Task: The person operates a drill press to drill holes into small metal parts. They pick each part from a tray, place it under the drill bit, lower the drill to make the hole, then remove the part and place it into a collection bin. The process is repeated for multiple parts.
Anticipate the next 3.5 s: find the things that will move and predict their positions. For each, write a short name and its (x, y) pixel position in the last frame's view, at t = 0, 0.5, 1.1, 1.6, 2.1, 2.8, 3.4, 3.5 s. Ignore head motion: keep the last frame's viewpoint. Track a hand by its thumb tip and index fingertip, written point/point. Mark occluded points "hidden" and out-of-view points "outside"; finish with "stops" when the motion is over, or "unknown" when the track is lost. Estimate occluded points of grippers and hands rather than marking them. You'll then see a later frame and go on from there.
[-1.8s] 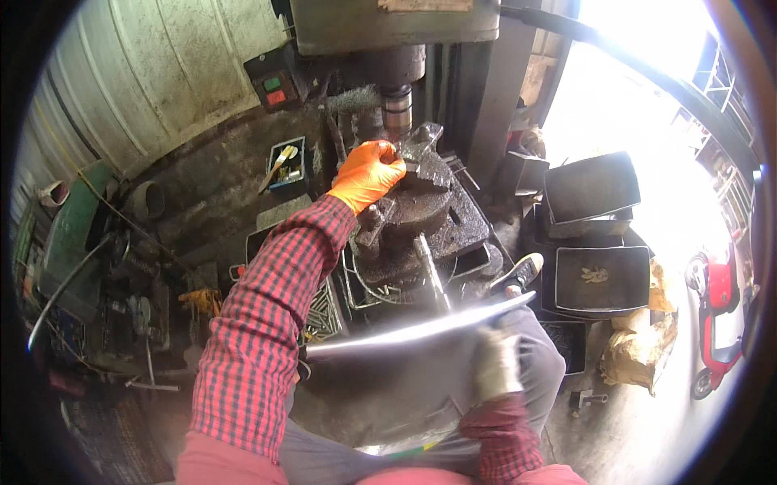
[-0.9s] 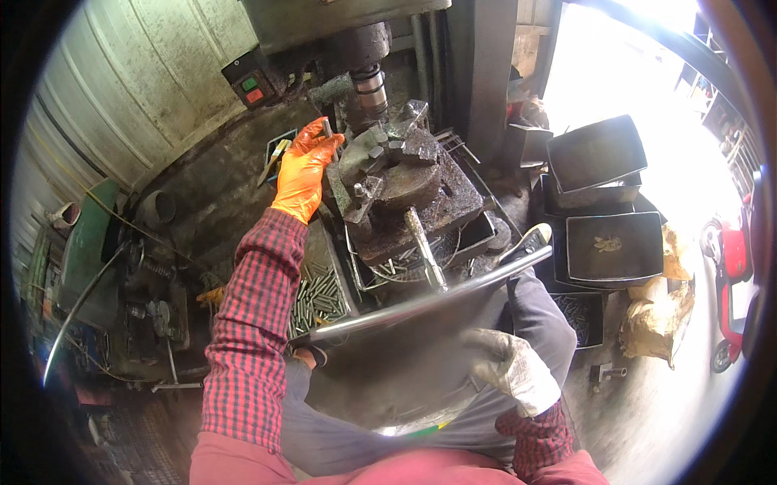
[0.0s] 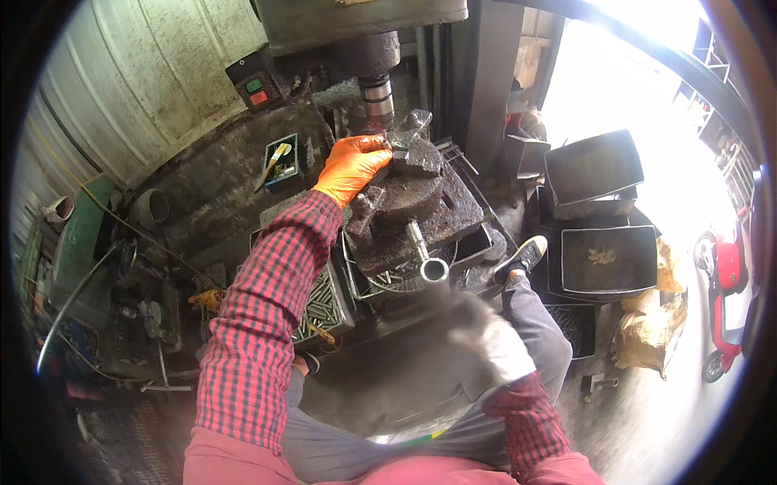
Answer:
steel T-handle chuck wrench: (435, 281) (442, 306) (438, 303) (453, 310) (464, 311) (453, 306) stops
small wooden-handled brush: (272, 166) (272, 166) (272, 166) (272, 166) (265, 157) (256, 191) (328, 151) (293, 157)
left hand: (389, 156)/(391, 151) (392, 153)/(391, 152) (391, 153)/(391, 151) (317, 162)/(303, 141) (256, 168)/(254, 164) (246, 198)/(245, 191) (300, 170)/(302, 163) (273, 175)/(275, 169)
right hand: (447, 336)/(461, 300) (449, 348)/(456, 286) (444, 327)/(448, 267) (514, 248)/(523, 259) (516, 249)/(533, 264) (512, 248)/(527, 266) stops

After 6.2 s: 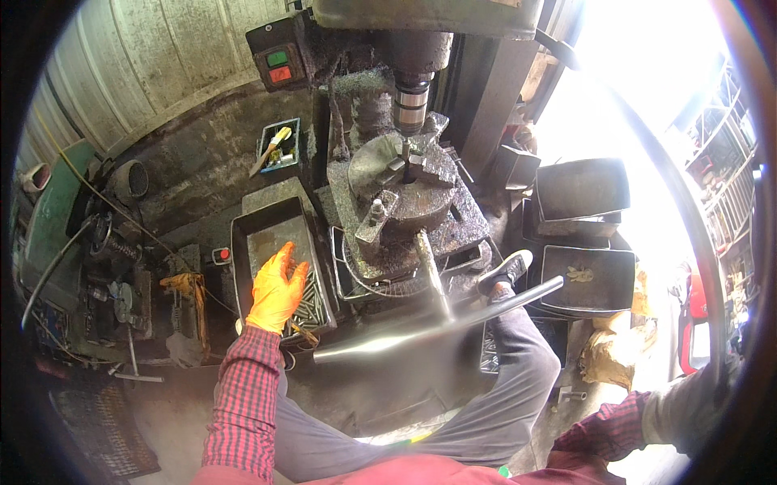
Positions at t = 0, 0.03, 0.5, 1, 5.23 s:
left hand: (303, 267)/(291, 244) (303, 267)/(291, 244) (304, 268)/(292, 244) (304, 268)/(292, 245) (257, 256)/(242, 238)

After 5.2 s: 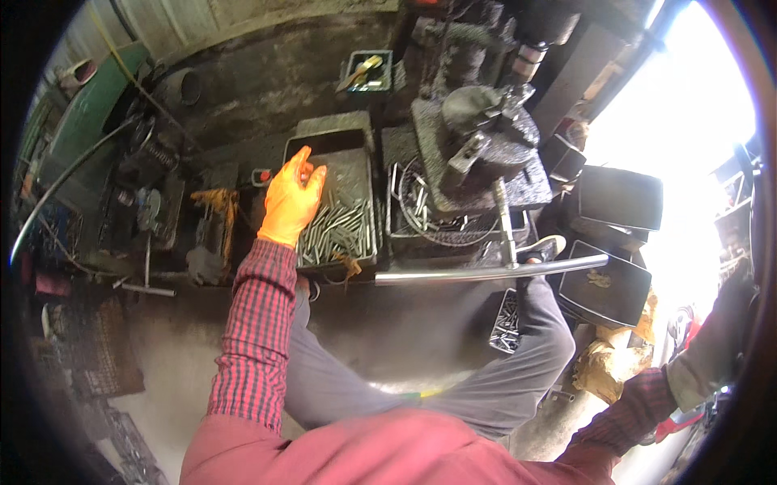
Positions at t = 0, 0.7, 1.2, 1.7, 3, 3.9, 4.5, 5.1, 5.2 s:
steel T-handle chuck wrench: (512, 269) (512, 269) (512, 269) (512, 269) (508, 270) (492, 260) (477, 262) stops
long drill press feed lever: (728, 127) hidden hidden (751, 217) stops
small steel pin: hidden hidden hidden hidden (319, 190) (304, 187) (486, 100) (494, 100) (495, 100)
left hand: (322, 172)/(308, 152) (306, 234)/(298, 227) (325, 255)/(317, 250) (278, 227)/(279, 217) (326, 195)/(327, 188) (310, 195)/(311, 184) (474, 94)/(475, 91) (491, 111)/(484, 109) (490, 112)/(484, 109)

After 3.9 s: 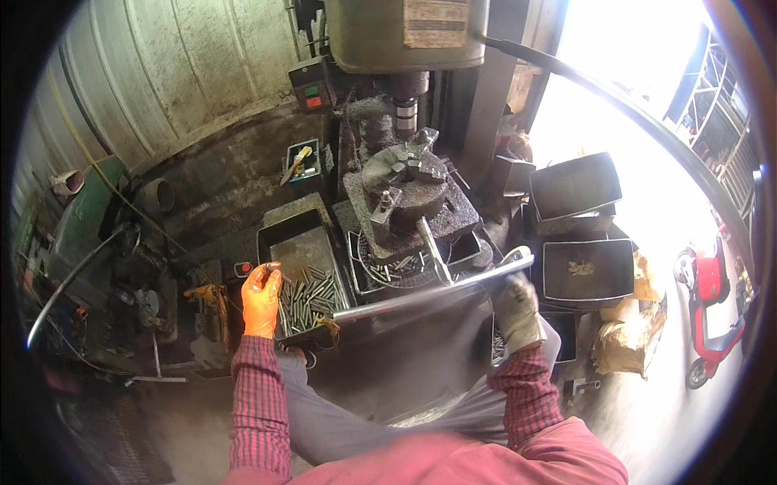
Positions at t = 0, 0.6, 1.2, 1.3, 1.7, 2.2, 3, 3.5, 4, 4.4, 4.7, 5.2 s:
small wooden-handled brush: (295, 165) (295, 165) (295, 165) (295, 165) (295, 165) (295, 165) (295, 165) (295, 165) (295, 165) (290, 164) (293, 174) (307, 183)
small steel pin: (272, 266) (396, 158) (403, 155) stops
left hand: (279, 272)/(278, 263) (387, 155)/(388, 151) (404, 164)/(400, 164) (404, 165)/(400, 164) (404, 165)/(401, 164) (406, 164)/(405, 163) (389, 168)/(372, 143) (366, 307)/(366, 326) (292, 211)/(269, 196) (276, 175)/(274, 170) (282, 176)/(277, 175) (282, 192)/(285, 187)
right hand: (492, 283)/(494, 272) (415, 330)/(412, 295) (416, 344)/(421, 297) (411, 346)/(415, 292) (456, 302)/(468, 255) (463, 287)/(467, 224) (489, 254)/(501, 234) (481, 244)/(510, 253) (490, 243)/(513, 254) (489, 246)/(519, 258) (489, 247)/(518, 254) (492, 249)/(502, 252)

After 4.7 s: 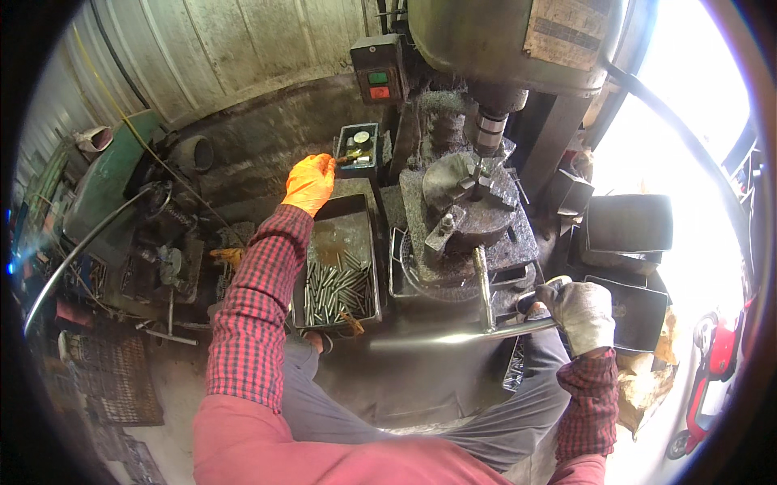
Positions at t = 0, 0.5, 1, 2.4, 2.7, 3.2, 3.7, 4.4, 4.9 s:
small wooden-handled brush: (344, 160) (360, 180) (413, 159) (350, 149) stops
long drill press feed lever: (702, 150) (702, 150) (702, 150) (708, 230) (688, 252) (674, 274) (692, 239) (678, 228) (672, 230)
left hand: (331, 160)/(326, 156) (327, 185)/(331, 178) (379, 160)/(384, 156) (343, 251)/(330, 234) (346, 250)/(337, 228) (346, 249)/(338, 228) (360, 266)/(346, 241) (362, 268)/(347, 241) unknown

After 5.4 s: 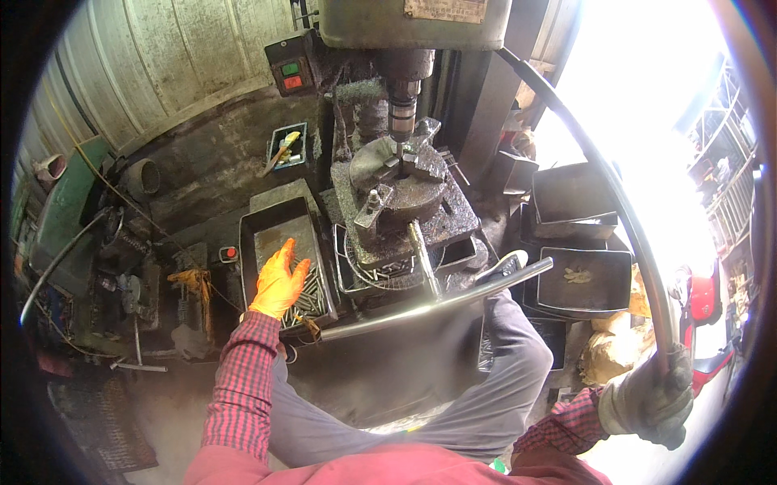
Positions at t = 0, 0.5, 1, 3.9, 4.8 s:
long drill press feed lever: (614, 184) (633, 182) (640, 181) hidden hidden
left hand: (306, 263)/(291, 239) (308, 261)/(293, 238) (308, 260)/(292, 237) (311, 265)/(294, 241) (311, 294)/(304, 271)
right hand: (690, 347)/(673, 377) (706, 335)/(693, 367) (721, 323)/(704, 363) (746, 313)/(746, 258) (451, 275)/(454, 271)

